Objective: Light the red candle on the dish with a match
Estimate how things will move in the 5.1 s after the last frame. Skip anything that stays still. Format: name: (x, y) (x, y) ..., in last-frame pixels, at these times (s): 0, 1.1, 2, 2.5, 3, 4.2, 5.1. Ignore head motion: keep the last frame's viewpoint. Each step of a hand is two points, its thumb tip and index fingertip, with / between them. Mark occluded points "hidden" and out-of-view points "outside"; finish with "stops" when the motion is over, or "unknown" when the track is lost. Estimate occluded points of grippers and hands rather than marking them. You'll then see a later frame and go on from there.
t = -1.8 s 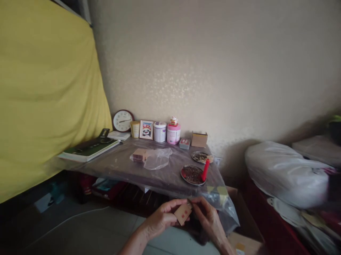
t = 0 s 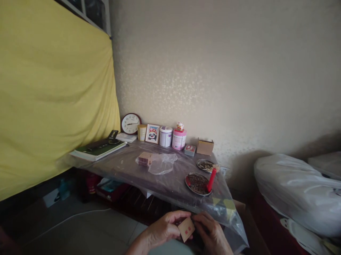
small brown matchbox: (186, 229) (186, 231) (186, 227) (186, 223) (190, 227) (191, 225) (192, 225)
wooden matchstick: hidden hidden (193, 219) (193, 214) (195, 216) (196, 212) (197, 212)
left hand: (182, 238)/(191, 215) (181, 239)/(192, 217) (179, 235)/(190, 215) (182, 232)/(189, 212) (186, 240)/(192, 211) (190, 243)/(192, 213) (190, 240)/(192, 212)
right hand: (195, 222)/(189, 221) (196, 224)/(194, 227) (197, 220)/(197, 225) (198, 214)/(196, 215) (199, 215)/(198, 216) (202, 215)/(201, 214) (204, 215)/(201, 213)

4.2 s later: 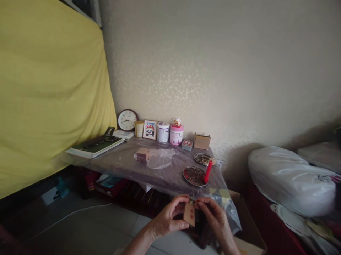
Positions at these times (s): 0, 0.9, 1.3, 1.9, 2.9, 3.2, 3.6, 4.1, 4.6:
small brown matchbox: (189, 213) (190, 213) (189, 211) (189, 211) (188, 207) stops
left hand: (188, 228)/(190, 202) (188, 226)/(190, 201) (189, 224)/(190, 200) (188, 223)/(189, 199) (187, 218)/(188, 196) (185, 212)/(186, 193) (185, 211)/(187, 194) (186, 212)/(187, 194) (186, 214)/(188, 196)
right hand: (199, 204)/(198, 203) (201, 203)/(198, 202) (201, 203)/(199, 202) (201, 203)/(199, 202) (201, 204)/(199, 198) (193, 210)/(192, 197) (192, 213)/(191, 197) stops

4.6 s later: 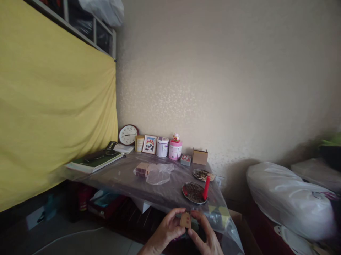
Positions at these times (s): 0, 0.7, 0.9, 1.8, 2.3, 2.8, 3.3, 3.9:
small brown matchbox: (185, 220) (185, 221) (186, 221) (183, 217) (182, 215) (183, 214) (182, 210) (181, 209)
wooden matchstick: hidden hidden hidden (196, 215) (194, 214) (190, 217) (188, 212) (185, 208)
left hand: (184, 229)/(186, 212) (185, 229)/(185, 213) (184, 229)/(185, 212) (180, 218)/(183, 212) (180, 217)/(182, 213) (181, 215)/(184, 212) (181, 215)/(183, 210) (179, 210)/(182, 208)
right hand: (190, 230)/(190, 214) (190, 230)/(191, 215) (191, 229)/(190, 217) (206, 216)/(203, 210) (201, 217)/(198, 212) (195, 220)/(192, 216) (193, 218)/(190, 213) (191, 217)/(189, 212)

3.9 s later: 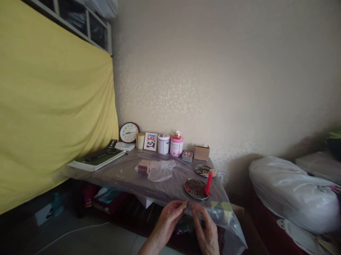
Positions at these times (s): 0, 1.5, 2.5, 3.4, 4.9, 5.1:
small brown matchbox: (184, 205) (184, 206) (181, 208) (180, 204) (179, 203) (167, 188)
wooden matchstick: (188, 205) (189, 207) (192, 208) (206, 201) (211, 196) (214, 194)
left hand: (182, 207)/(185, 204) (182, 207)/(185, 205) (180, 205)/(183, 204) (177, 204)/(179, 203) (176, 203)/(177, 199) (164, 186)/(160, 179)
right hand: (195, 213)/(192, 208) (195, 213)/(192, 208) (198, 213)/(194, 208) (213, 207)/(210, 206) (215, 202)/(215, 201) (220, 199)/(220, 198)

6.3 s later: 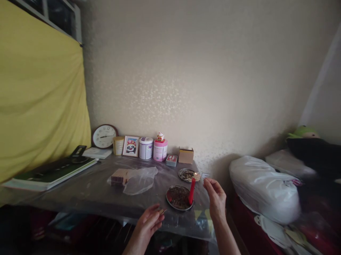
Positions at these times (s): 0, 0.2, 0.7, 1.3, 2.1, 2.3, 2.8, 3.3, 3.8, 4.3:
wooden matchstick: (200, 178) (200, 178) (198, 178) (198, 179) (201, 178) (207, 176) (197, 179) (198, 180) (204, 177) (228, 180)
right hand: (205, 180)/(206, 182) (206, 182)/(206, 184) (205, 182)/(204, 185) (203, 183)/(203, 184) (207, 182)/(207, 185) (212, 181)/(212, 183) (203, 181)/(202, 184) (204, 182)/(203, 184) (212, 182)/(212, 183) (230, 189)/(230, 187)

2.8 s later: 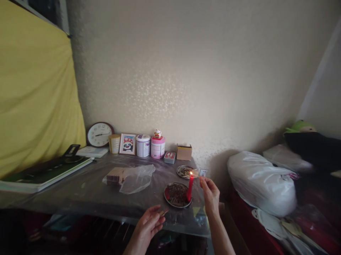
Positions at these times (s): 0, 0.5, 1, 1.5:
wooden matchstick: (195, 176) (196, 177) (202, 174) (227, 176)
right hand: (201, 178)/(200, 181) (202, 179)/(201, 181) (210, 178)/(211, 179) (229, 185)/(229, 183)

